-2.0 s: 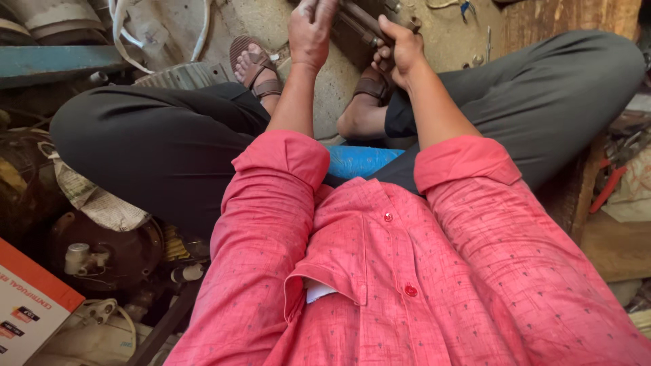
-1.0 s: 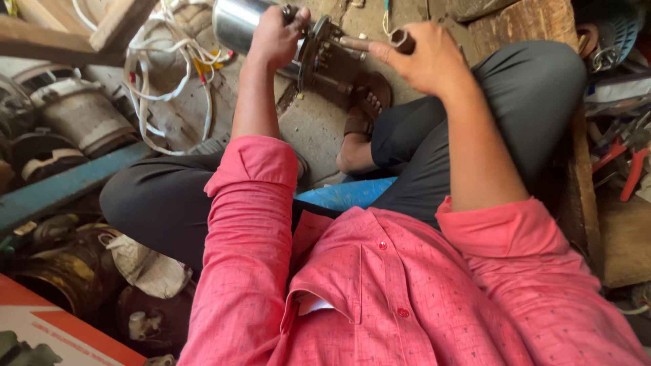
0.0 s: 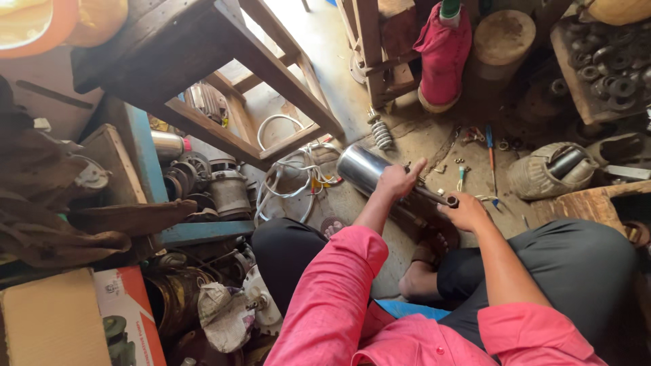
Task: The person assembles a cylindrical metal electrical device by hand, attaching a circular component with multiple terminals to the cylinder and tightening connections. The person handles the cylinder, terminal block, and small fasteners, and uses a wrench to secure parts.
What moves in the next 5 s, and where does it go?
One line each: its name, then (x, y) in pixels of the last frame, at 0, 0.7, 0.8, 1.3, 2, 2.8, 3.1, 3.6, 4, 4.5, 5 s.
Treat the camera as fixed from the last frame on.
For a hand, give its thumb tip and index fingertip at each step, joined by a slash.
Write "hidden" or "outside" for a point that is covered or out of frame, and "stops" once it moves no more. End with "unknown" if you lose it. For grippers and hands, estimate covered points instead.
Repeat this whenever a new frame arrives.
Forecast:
left hand: (425, 158)/(403, 176) (422, 165)/(414, 166) (417, 168)/(417, 153) (424, 154)/(398, 172) (414, 149)/(411, 170) (421, 152)/(405, 169) (421, 153)/(407, 170) stops
right hand: (434, 206)/(445, 200) (449, 207)/(458, 190) (452, 208)/(460, 190) (444, 214)/(453, 197) (435, 224)/(442, 212) (439, 220)/(447, 204) (455, 201)/(454, 202) (445, 217)/(456, 205) (456, 201)/(450, 217) (440, 231)/(455, 202) (459, 188)/(438, 203)

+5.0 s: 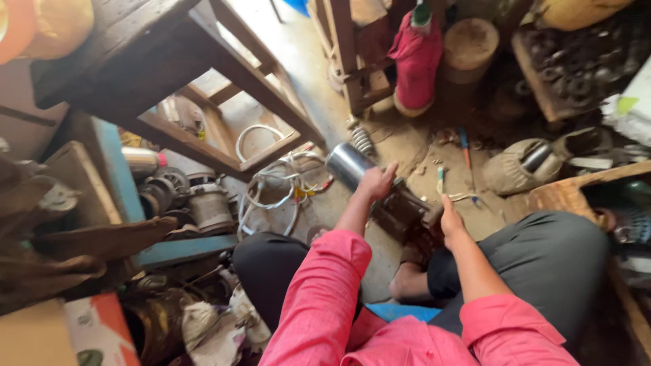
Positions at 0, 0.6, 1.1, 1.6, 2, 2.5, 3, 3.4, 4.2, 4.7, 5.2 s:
cylindrical steel pump motor: (376, 192) (369, 186) (368, 186) (369, 186) (368, 187) (369, 186) (370, 187) (370, 186) (377, 191) (362, 191) (362, 196)
rusty L-shaped socket wrench: (420, 206) (415, 204) (409, 209) (411, 208) (411, 213) (414, 208) (410, 211) (413, 210) (417, 203) (409, 211) (406, 213)
left hand: (399, 161)/(389, 176) (395, 155)/(379, 172) (391, 155)/(382, 179) (385, 154)/(381, 177) (388, 158)/(381, 180) (388, 156)/(381, 179) (389, 156)/(389, 178) (389, 162)/(389, 179) (401, 177)/(400, 176) (391, 194)/(385, 193) (387, 196)/(382, 195)
right hand: (440, 188)/(421, 204) (414, 210)/(418, 204) (413, 218)/(415, 206) (409, 201)/(413, 204) (416, 197)/(412, 207) (415, 217)/(418, 205) (414, 217)/(415, 206) (414, 205)/(417, 206) (423, 194)/(424, 204) (413, 205)/(414, 212) (401, 216)/(404, 210)

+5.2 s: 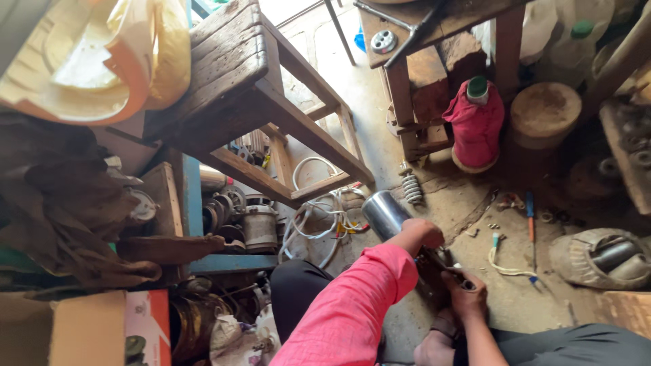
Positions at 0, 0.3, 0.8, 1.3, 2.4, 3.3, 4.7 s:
rusty L-shaped socket wrench: (452, 271) (451, 270) (450, 272) (449, 272) (449, 273) (450, 259) (452, 256)
slim metal spanner: (439, 250) (439, 245) (430, 246) (417, 246) (407, 254) (420, 237) (428, 235)
left hand: (433, 248)/(429, 245) (431, 243)/(428, 242) (428, 246)/(422, 245) (435, 243)/(419, 250) (423, 259)/(418, 244) (423, 239)/(418, 234) (419, 258)/(418, 256)
right hand: (444, 273)/(449, 268) (445, 270)/(450, 264) (445, 271)/(451, 267) (445, 271)/(452, 271) (447, 275)/(448, 271) (445, 256)/(452, 259) (447, 253)/(457, 256)

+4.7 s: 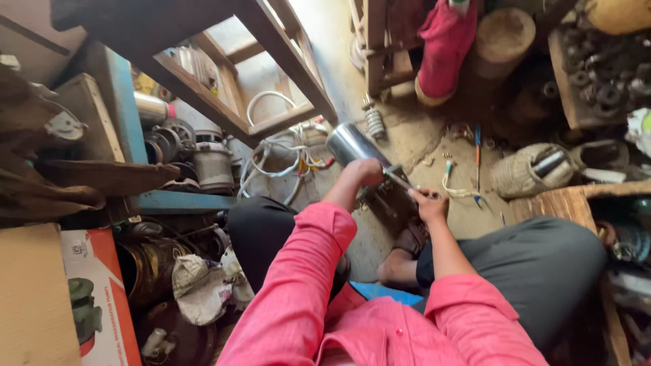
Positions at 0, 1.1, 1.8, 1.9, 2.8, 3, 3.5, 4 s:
slim metal spanner: (387, 170) (399, 173) (402, 168) (402, 163) (383, 168) (380, 159) (377, 153) (379, 147)
left hand: (379, 191)/(377, 190) (396, 167)/(394, 165) (416, 166)/(388, 169) (423, 158)/(388, 167) (385, 173)/(390, 171) (381, 168)/(389, 165) (377, 159)/(373, 153) (388, 145)/(380, 148)

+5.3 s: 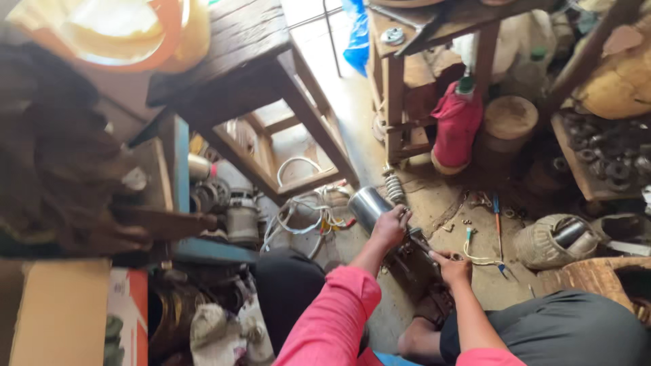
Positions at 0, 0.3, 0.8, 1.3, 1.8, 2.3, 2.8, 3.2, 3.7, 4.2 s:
rusty L-shaped socket wrench: (431, 250) (433, 251) (436, 258) (432, 256) (424, 255) (420, 253) (420, 252) (418, 253) (417, 257) (428, 261)
slim metal spanner: (403, 216) (408, 212) (413, 225) (418, 238) (397, 224) (390, 230) (390, 227) (385, 233) (346, 230) hidden
left hand: (413, 211)/(407, 212) (419, 203)/(413, 207) (423, 220)/(428, 207) (432, 222)/(416, 229) (386, 234)/(400, 233) (386, 230)/(393, 227) (395, 225)/(396, 222) (381, 235)/(379, 231) (355, 242)/(349, 228) (354, 275)/(353, 277)
right hand: (423, 242)/(435, 221) (429, 246)/(437, 249) (431, 239)/(435, 246) (435, 245)/(439, 251) (430, 245)/(436, 258) (430, 248)/(431, 256) (429, 248)/(429, 253) (427, 247)/(430, 258) (426, 251)/(427, 258) (435, 258)/(435, 269)

